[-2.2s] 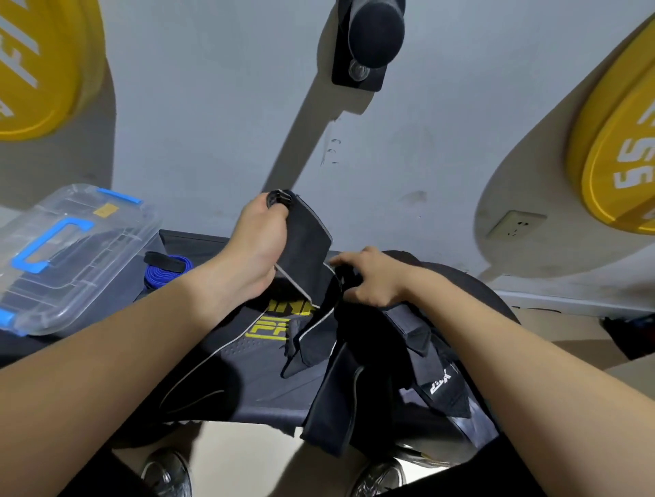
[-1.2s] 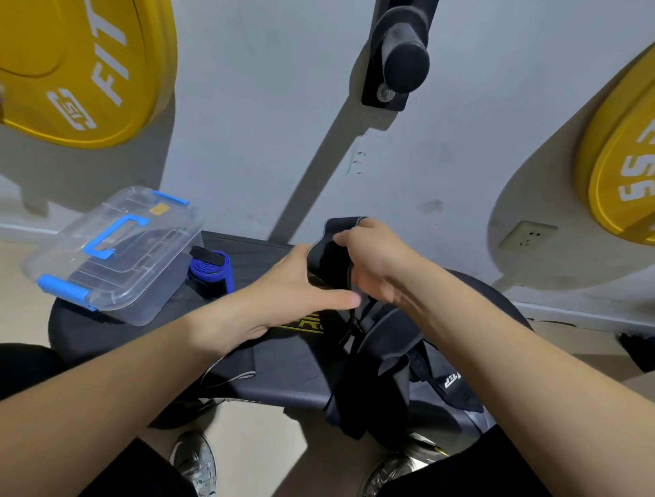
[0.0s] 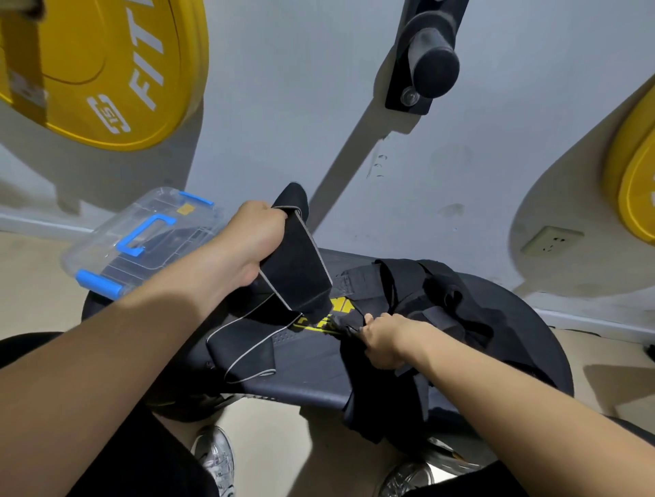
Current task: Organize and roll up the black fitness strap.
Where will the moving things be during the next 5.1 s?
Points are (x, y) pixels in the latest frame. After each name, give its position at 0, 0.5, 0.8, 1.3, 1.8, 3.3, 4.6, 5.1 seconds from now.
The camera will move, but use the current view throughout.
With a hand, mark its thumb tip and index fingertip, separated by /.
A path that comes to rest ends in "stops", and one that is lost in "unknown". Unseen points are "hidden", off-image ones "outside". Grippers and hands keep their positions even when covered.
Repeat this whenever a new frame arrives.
black fitness strap with grey edging: (292, 277) (266, 283) (286, 287) (317, 339) (279, 377) (286, 434) (243, 428) (262, 463)
plain black wrap strap: (379, 384) (376, 404) outside stops
left hand: (284, 223)/(293, 223) (274, 216)/(281, 225) (280, 245)/(299, 255) (249, 302)/(272, 323) (239, 361)/(231, 361) (252, 394)/(263, 363) (236, 362)/(263, 348) (267, 426)/(284, 404)
right hand: (372, 347)/(362, 329) (337, 377)/(349, 340) (262, 363)/(278, 290) (334, 314)/(288, 336) (306, 405)/(283, 416) (325, 419)/(315, 411) (247, 456)/(236, 457) (284, 389)/(277, 415)

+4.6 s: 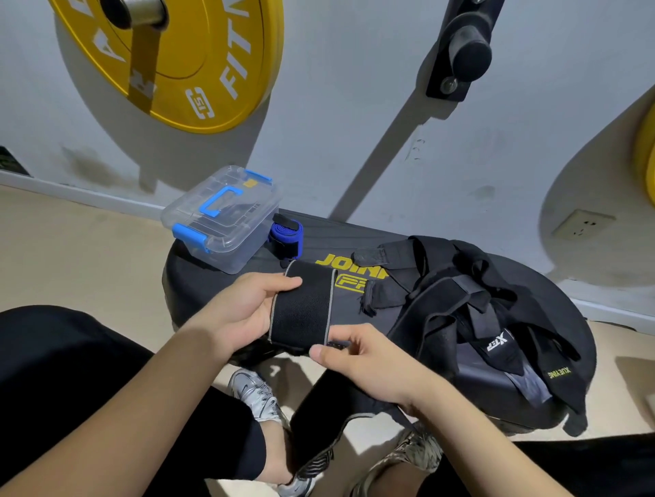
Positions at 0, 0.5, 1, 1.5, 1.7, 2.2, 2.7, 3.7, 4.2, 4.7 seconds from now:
black fitness strap with grey edging: (307, 333) (320, 360) (317, 360) (342, 363) (341, 353) (333, 330) (344, 321) (339, 336) (331, 336) (327, 354)
left hand: (302, 287)/(320, 282) (325, 333)/(336, 324) (304, 305)/(285, 313) (317, 307)/(328, 319) (327, 313)/(330, 320) (309, 304)/(318, 305) (316, 296)/(335, 291) (330, 306)/(352, 289) (329, 284)/(350, 292) (324, 297)/(331, 305)
right hand: (312, 347)/(303, 349) (339, 306)/(330, 330) (362, 314)/(357, 334) (337, 322)/(323, 337) (327, 339)/(337, 361) (367, 336)/(342, 313) (368, 316)/(392, 325) (349, 296)/(353, 298) (331, 296)/(360, 339) (326, 313)/(330, 342)

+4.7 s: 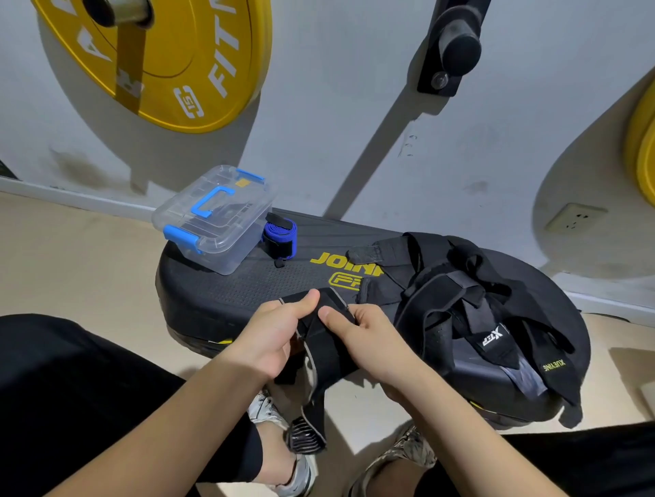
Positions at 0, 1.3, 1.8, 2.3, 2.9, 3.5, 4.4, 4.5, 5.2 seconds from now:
black fitness strap with grey edging: (322, 354) (315, 300) (318, 248) (329, 215) (331, 228) (331, 232) (333, 251) (333, 253) (344, 254)
left hand: (318, 296)/(326, 304) (318, 211)/(301, 169) (340, 167)/(345, 123) (344, 123)/(346, 118) (337, 127)/(351, 119) (333, 141)/(333, 141) (343, 155)/(341, 151) (344, 158)/(339, 153) (360, 155)/(364, 139)
right hand: (320, 312)/(325, 341) (343, 215)/(343, 219) (356, 156)/(354, 125) (355, 123)/(355, 105) (355, 127)/(347, 115) (345, 147)/(345, 128) (350, 155)/(351, 157) (352, 156)/(354, 154) (372, 156)/(381, 147)

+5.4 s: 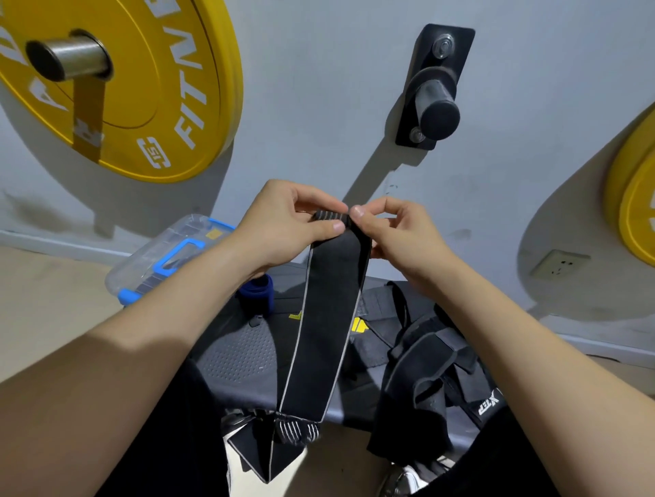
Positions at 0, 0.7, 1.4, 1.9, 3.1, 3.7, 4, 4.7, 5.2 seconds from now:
black fitness strap with grey edging: (322, 328) (313, 311) (318, 302) (319, 302) (323, 302) (315, 293) (331, 293) (319, 289) (314, 290)
left hand: (337, 227)/(341, 210) (328, 220)/(326, 204) (327, 198)/(333, 198) (326, 184)/(327, 200) (328, 196)/(329, 197) (338, 181)/(333, 207) (337, 198)/(343, 210) (323, 193)/(332, 196) (318, 184)/(326, 203)
right hand: (352, 210)/(355, 221) (337, 206)/(340, 217) (343, 199)/(343, 201) (345, 189)/(344, 196) (343, 187)/(340, 210) (338, 196)/(343, 201) (359, 182)/(355, 199) (338, 189)/(339, 195) (332, 193)/(325, 190)

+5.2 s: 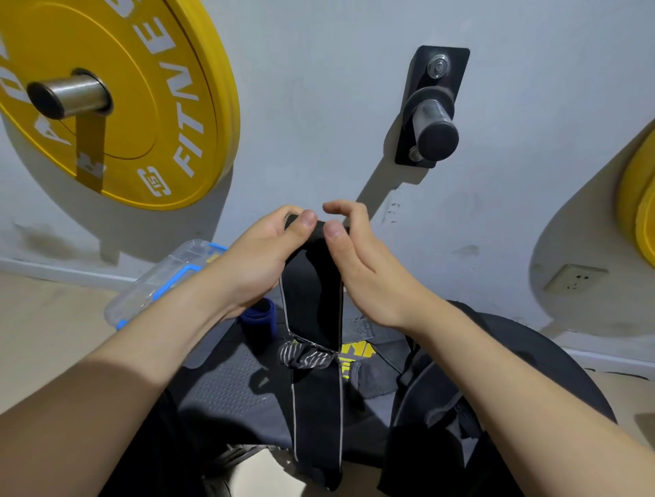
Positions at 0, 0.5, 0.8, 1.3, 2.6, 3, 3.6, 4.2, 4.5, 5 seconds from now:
black fitness strap with grey edging: (313, 323) (315, 312) (318, 313) (319, 308) (320, 306) (323, 300) (319, 288) (326, 285) (328, 279) (329, 279)
left hand: (314, 212)/(323, 230) (319, 229)/(320, 226) (319, 224)/(325, 232) (319, 235)/(324, 230) (321, 214)/(333, 228) (319, 226)/(331, 225) (326, 224)/(339, 229) (325, 225)/(332, 223) (333, 236)/(334, 223) (331, 229)/(333, 226)
right hand: (328, 221)/(322, 216) (335, 228)/(348, 229) (332, 243)/(342, 229) (334, 236)/(345, 226) (323, 249)/(331, 237) (342, 222)/(334, 216) (338, 237)/(336, 221) (333, 238)/(332, 220) (338, 232)/(340, 215) (342, 235)/(348, 230)

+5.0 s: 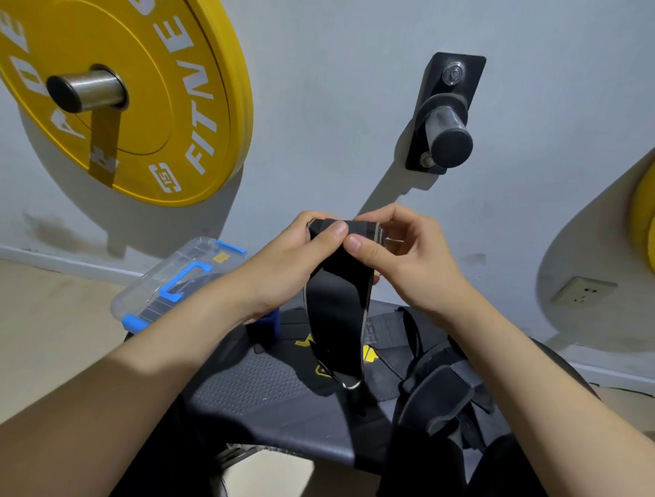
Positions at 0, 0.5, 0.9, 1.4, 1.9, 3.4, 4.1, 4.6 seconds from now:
black fitness strap with grey edging: (338, 282) (338, 274) (325, 265) (320, 259) (314, 267) (329, 273) (348, 246) (360, 249)
left hand: (342, 232)/(342, 229) (337, 231)/(337, 222) (314, 219)/(295, 197) (304, 208)/(282, 187) (294, 204)/(276, 179) (331, 221)/(327, 211) (309, 224)/(330, 236) (345, 264)/(341, 242)
right hand: (352, 239)/(358, 233) (346, 242)/(343, 218) (338, 280)/(355, 251) (352, 311)/(335, 291) (341, 364)/(317, 268) (343, 257)/(357, 207) (389, 238)/(352, 207) (373, 239)/(358, 235)

